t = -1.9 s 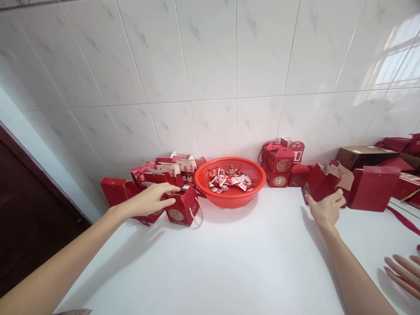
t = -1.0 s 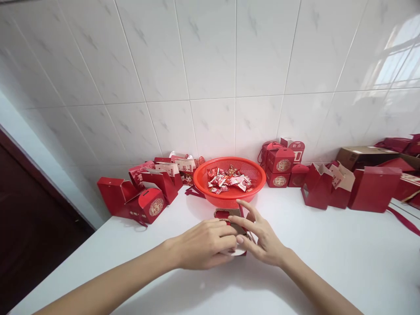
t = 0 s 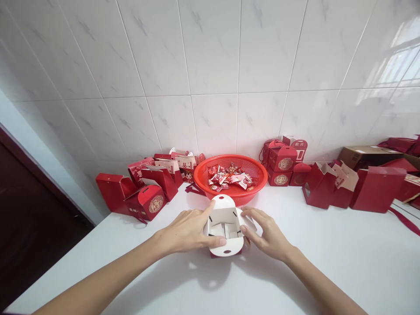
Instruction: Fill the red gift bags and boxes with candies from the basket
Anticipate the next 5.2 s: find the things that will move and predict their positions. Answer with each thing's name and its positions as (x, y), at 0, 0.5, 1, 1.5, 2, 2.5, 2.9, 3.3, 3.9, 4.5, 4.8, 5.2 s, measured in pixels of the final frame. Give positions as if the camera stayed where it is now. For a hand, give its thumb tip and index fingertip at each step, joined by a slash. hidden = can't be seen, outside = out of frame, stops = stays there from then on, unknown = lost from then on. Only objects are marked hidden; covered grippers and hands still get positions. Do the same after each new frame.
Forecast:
red gift box with tan rope handles: (225, 232) (227, 232) (229, 230) (229, 229) (229, 229) (229, 229) (227, 236) (226, 253) (225, 251) (227, 246) stops
left hand: (227, 241)/(218, 208) (231, 242)/(219, 207) (222, 196)/(222, 196) unknown
right hand: (243, 226)/(241, 219) (240, 234)/(239, 212) (243, 228)/(243, 223) (242, 228)/(241, 224) (242, 228)/(241, 224) (243, 228)/(241, 224) (241, 235)/(238, 227) (239, 244)/(234, 234) (240, 246)/(234, 237) (242, 243)/(237, 235) stops

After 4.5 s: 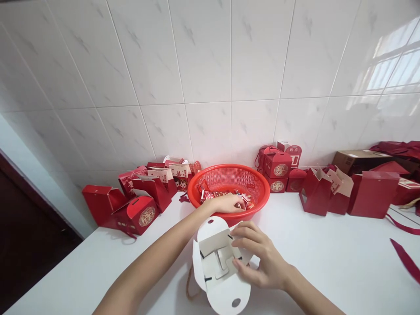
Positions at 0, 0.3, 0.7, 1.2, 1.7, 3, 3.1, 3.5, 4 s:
left hand: (241, 212)/(245, 214) (227, 200)/(223, 197) (219, 208)/(215, 199) (214, 197)/(215, 198) (218, 217)/(214, 210) (222, 209)/(230, 191) (223, 209)/(230, 194) (225, 205)/(226, 203) (224, 180)/(225, 186)

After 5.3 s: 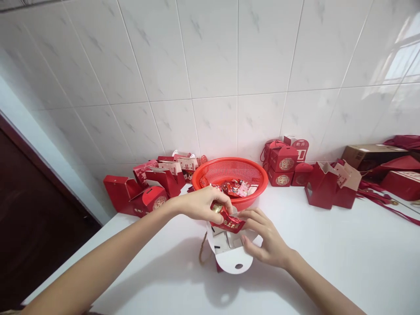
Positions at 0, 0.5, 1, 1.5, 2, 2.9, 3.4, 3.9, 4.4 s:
red gift box with tan rope handles: (229, 246) (230, 247) (230, 239) (226, 239) (227, 241) (228, 241) (262, 228) (288, 205) (281, 199)
handful of wrapped candies: (228, 220) (226, 241) (226, 241) (226, 241) hidden hidden hidden hidden hidden
left hand: (220, 221)/(231, 219) (240, 221)/(247, 219) (215, 228)/(224, 219) (215, 234)/(224, 211) (222, 231)/(226, 216) (224, 237)/(224, 224) (260, 210)/(264, 198) (254, 210)/(260, 200) (195, 203)/(202, 196)
right hand: (244, 235)/(239, 233) (246, 234)/(239, 224) (243, 232)/(241, 219) (245, 235)/(244, 219) (239, 236)/(236, 223) (248, 222)/(246, 215) (263, 213)/(264, 212) (292, 180)/(288, 184) (274, 194)/(299, 180)

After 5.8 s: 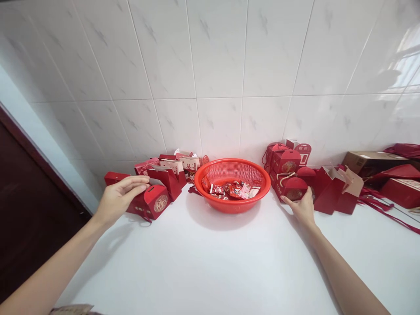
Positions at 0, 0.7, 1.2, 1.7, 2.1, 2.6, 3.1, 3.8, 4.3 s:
red gift box with red cord handles: (152, 201) (168, 210) (177, 215) (223, 256) (228, 251) (229, 258) (225, 252) (228, 237) (228, 235)

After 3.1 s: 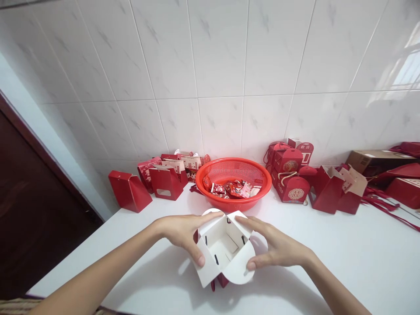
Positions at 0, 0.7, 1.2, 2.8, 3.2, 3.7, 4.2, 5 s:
red gift box with red cord handles: (224, 249) (227, 235) (226, 234) (226, 236) (226, 235) (225, 238) stops
left hand: (200, 273)/(226, 217) (219, 194)/(212, 199) (234, 206)/(240, 202) (245, 186)/(233, 185) (236, 174)/(234, 180) unknown
right hand: (248, 271)/(235, 217) (246, 248)/(237, 211) (245, 255)/(236, 214) (245, 257)/(236, 214) (245, 257)/(236, 214) (245, 259)/(236, 214) stops

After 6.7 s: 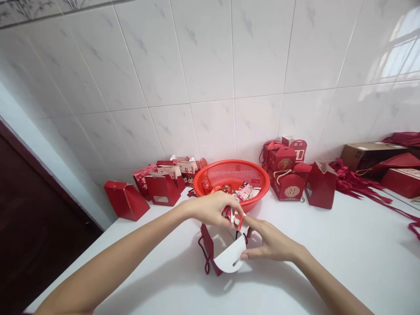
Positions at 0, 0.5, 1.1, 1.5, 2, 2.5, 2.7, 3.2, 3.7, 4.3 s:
red gift box with red cord handles: (225, 246) (224, 248) (224, 243) (219, 243) (218, 250) (217, 251) (219, 253) (224, 254) (221, 247) (222, 248)
handful of wrapped candies: (233, 217) (217, 230) (211, 245) (211, 245) (211, 245) hidden hidden hidden hidden hidden
left hand: (231, 228)/(243, 221) (224, 237)/(245, 218) (212, 236)/(222, 221) (201, 246)/(207, 222) (197, 251)/(213, 219) (205, 245)/(213, 214) (211, 246)/(213, 235) (224, 256)/(220, 241) (218, 247)/(215, 221) (217, 245)/(219, 227)
right hand: (241, 261)/(231, 217) (240, 258)/(231, 216) (242, 264)/(232, 214) (244, 269)/(231, 219) (240, 272)/(235, 218) (231, 274)/(222, 243) (231, 257)/(225, 241) (230, 247)/(228, 218) (240, 226)/(239, 221) (251, 224)/(249, 215)

